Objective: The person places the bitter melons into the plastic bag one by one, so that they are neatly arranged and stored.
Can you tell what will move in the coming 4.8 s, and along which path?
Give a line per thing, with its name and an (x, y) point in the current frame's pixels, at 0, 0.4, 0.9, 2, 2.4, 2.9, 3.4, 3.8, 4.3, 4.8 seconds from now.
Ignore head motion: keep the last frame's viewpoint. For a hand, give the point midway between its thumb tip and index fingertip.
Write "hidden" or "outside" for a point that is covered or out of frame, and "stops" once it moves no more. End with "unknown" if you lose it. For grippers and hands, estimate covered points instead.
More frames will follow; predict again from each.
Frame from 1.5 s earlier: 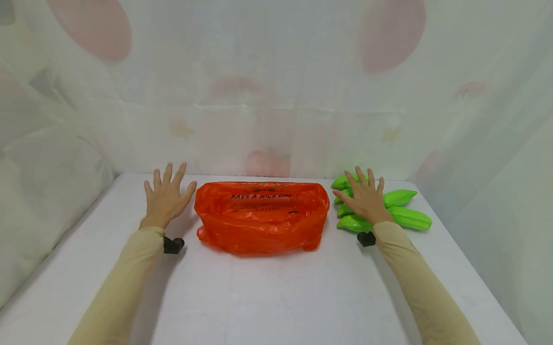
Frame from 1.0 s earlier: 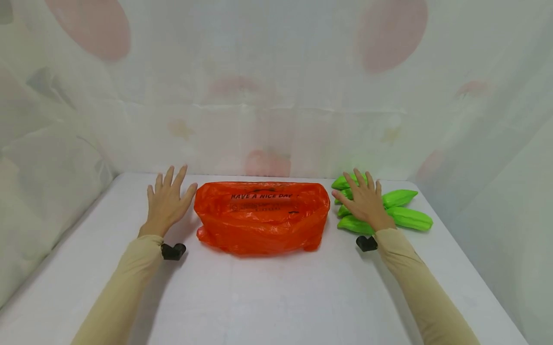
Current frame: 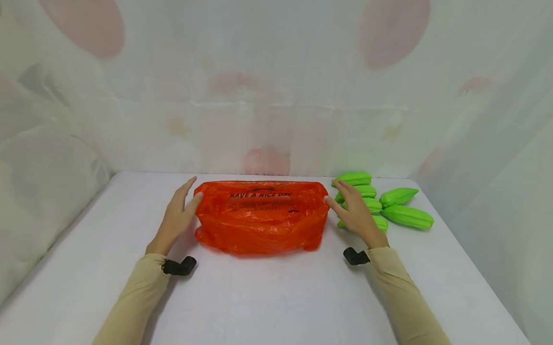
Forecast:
left hand: (191, 185) (199, 193) (200, 193) (199, 199) stops
right hand: (325, 190) (321, 194) (316, 200) (312, 201) (312, 202) (319, 199) (328, 199) (334, 203) (342, 208) (348, 214)

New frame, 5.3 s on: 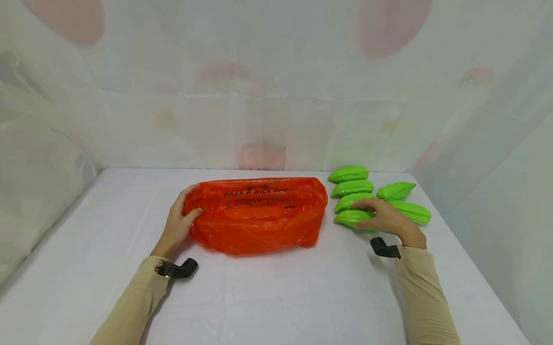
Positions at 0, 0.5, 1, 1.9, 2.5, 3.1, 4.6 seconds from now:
green bitter melon: (358, 219) (357, 221) (356, 220) (352, 210) (354, 200) (348, 198) (310, 182)
right hand: (347, 218) (346, 222) (344, 220) (341, 208) (344, 197) (338, 195) (301, 182)

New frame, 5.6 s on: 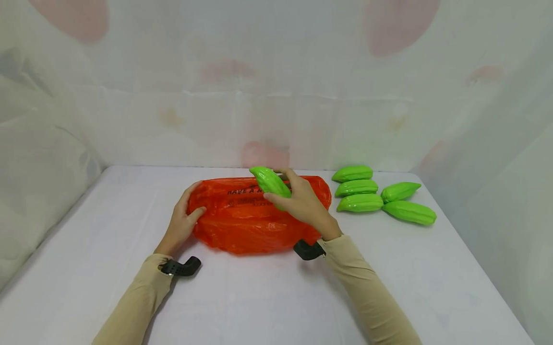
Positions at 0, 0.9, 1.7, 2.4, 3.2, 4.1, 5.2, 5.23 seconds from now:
green bitter melon: (272, 185) (246, 198) (234, 200) (227, 206) stops
right hand: (262, 183) (237, 193) (225, 195) (220, 208) (220, 208) (226, 207) (247, 203) (247, 203)

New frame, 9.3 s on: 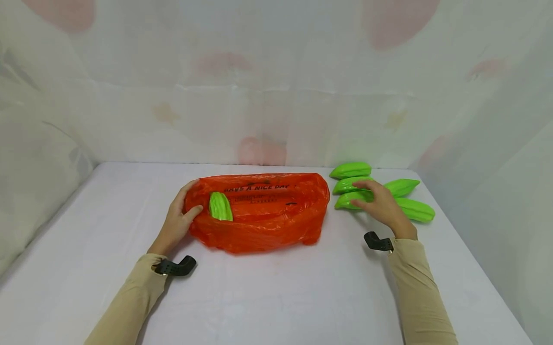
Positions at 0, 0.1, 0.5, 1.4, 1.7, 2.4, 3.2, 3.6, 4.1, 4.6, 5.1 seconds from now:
green bitter melon: (358, 200) (358, 200) (356, 201) (352, 206) (352, 207) (352, 207) (356, 200) (355, 195) (354, 193) (351, 192) (345, 192)
right hand: (347, 193) (346, 196) (346, 200) (343, 205) (342, 205) (343, 205) (347, 197) (346, 192) (346, 190) (342, 189) (335, 188)

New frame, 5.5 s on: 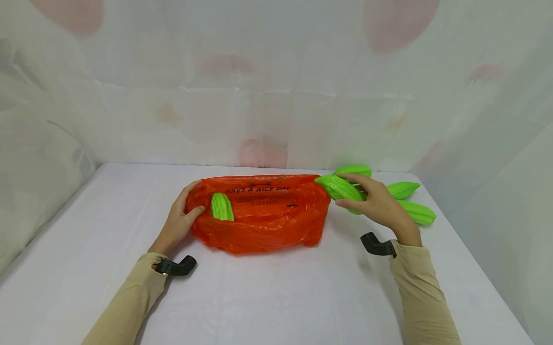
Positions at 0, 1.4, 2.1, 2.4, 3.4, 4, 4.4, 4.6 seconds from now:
green bitter melon: (342, 192) (307, 198) (288, 187) (279, 187) (253, 195) (246, 201) (246, 205) (244, 207)
right hand: (332, 189) (298, 194) (280, 182) (270, 181) (243, 189) (237, 197) stops

